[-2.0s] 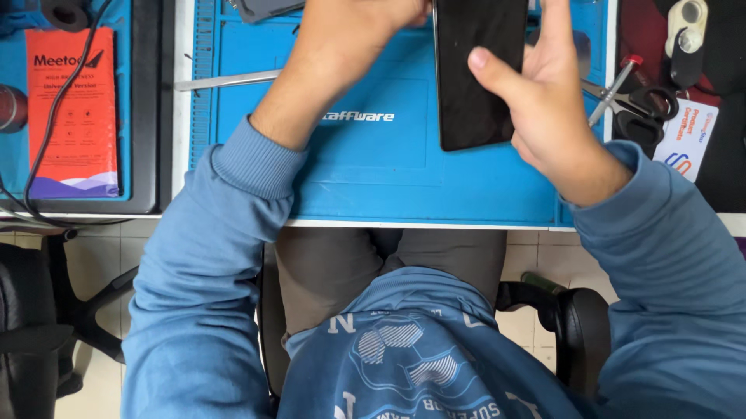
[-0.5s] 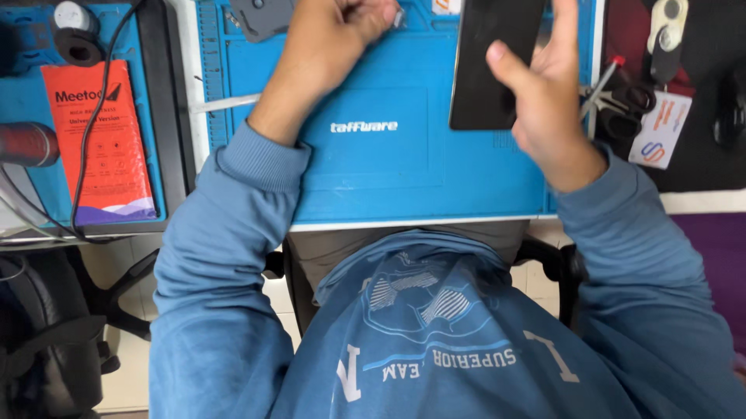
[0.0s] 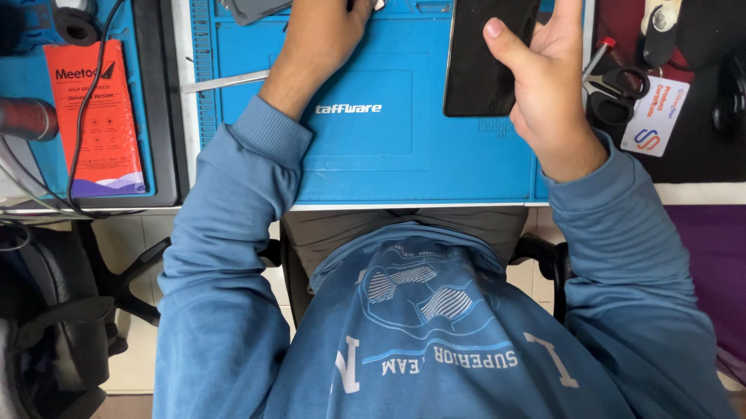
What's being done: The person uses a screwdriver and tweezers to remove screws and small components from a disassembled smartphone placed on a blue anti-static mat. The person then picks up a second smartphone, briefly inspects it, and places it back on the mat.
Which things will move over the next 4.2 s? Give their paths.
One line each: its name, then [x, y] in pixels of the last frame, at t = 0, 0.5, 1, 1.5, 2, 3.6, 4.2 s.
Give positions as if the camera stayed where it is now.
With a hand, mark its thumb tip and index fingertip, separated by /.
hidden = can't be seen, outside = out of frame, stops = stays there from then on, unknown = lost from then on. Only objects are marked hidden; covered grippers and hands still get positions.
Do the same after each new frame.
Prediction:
black smartphone with gold frame and open back: [487, 49] [471, 62] [392, 106] [313, 147] [369, 169] [461, 139] [463, 145]
black-handled scissors: [606, 91] [606, 91] [597, 90] [661, 76] [629, 118] stops
right hand: [487, 32]/outside [466, 71]/outside [595, 102]/[603, 87] [658, 95]/[660, 79] [392, 177]/[405, 48] [526, 70]/[465, 61] [519, 87]/[471, 61]

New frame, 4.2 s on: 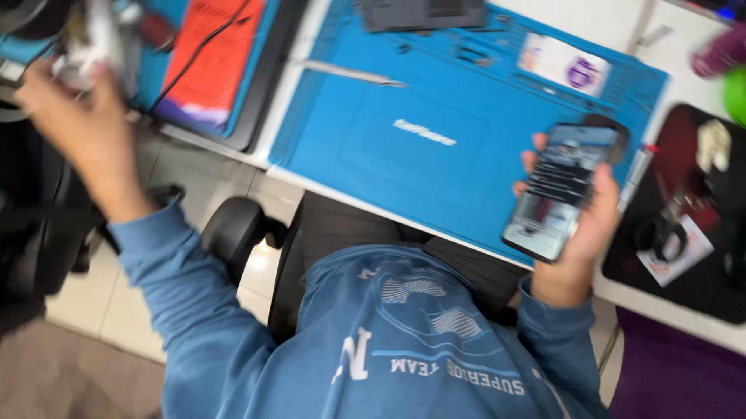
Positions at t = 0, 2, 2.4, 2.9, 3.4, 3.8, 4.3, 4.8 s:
black smartphone with gold frame and open back: [561, 191] [560, 179] [560, 179] [560, 179] [560, 179] [560, 179] [558, 173] [579, 118]
left hand: [95, 70]/[56, 58] [42, 84]/[64, 96] [80, 70]/[93, 71] [425, 191]/[437, 181] [473, 216]/[496, 193] [439, 201]/[473, 123] [462, 192]/[508, 135] [558, 74]/[566, 55]
right hand: [608, 167]/[572, 133] [671, 64]/[679, 69] [644, 101]/[677, 62] [488, 222]/[495, 169] [496, 206]/[498, 198] [567, 184]/[563, 181] [583, 171]/[575, 166] [597, 126]/[596, 118]

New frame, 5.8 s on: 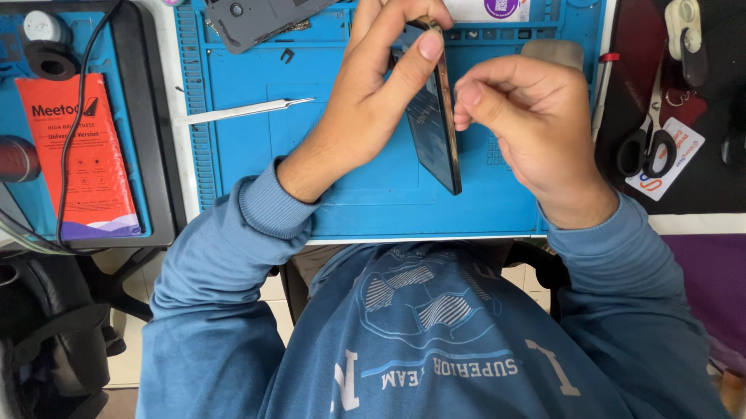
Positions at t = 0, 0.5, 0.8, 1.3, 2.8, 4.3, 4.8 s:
black smartphone with gold frame and open back: [435, 107] [444, 106] [450, 105] [451, 105] [447, 106] [310, 172] [356, 261]
left hand: [435, 45]/[440, 32] [441, 64]/[446, 33] [439, 61]/[444, 25] [441, 55]/[450, 20] [450, 77]/[444, 31] [275, 168]/[271, 152] [315, 206]/[314, 195]
right hand: [470, 92]/[462, 83] [472, 92]/[465, 96] [470, 96]/[467, 102] [468, 100]/[468, 108] [453, 116]/[488, 57] unknown

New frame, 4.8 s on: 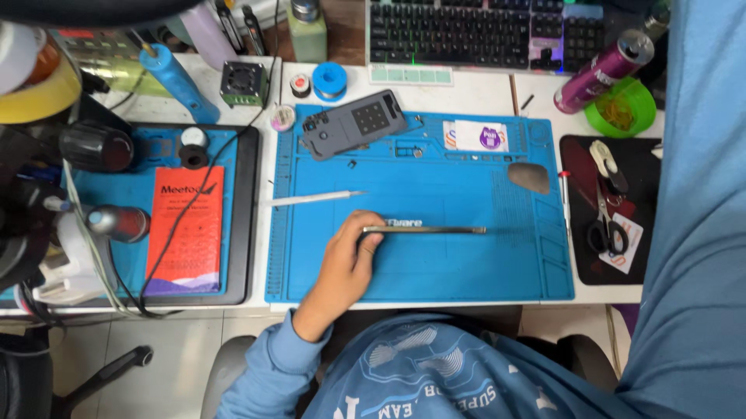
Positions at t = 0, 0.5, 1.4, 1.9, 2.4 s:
black smartphone with gold frame and open back: [423, 230] [417, 221] [403, 224] stops
left hand: [378, 234]/[379, 225] [380, 223]/[376, 217] [369, 214]/[363, 220] stops

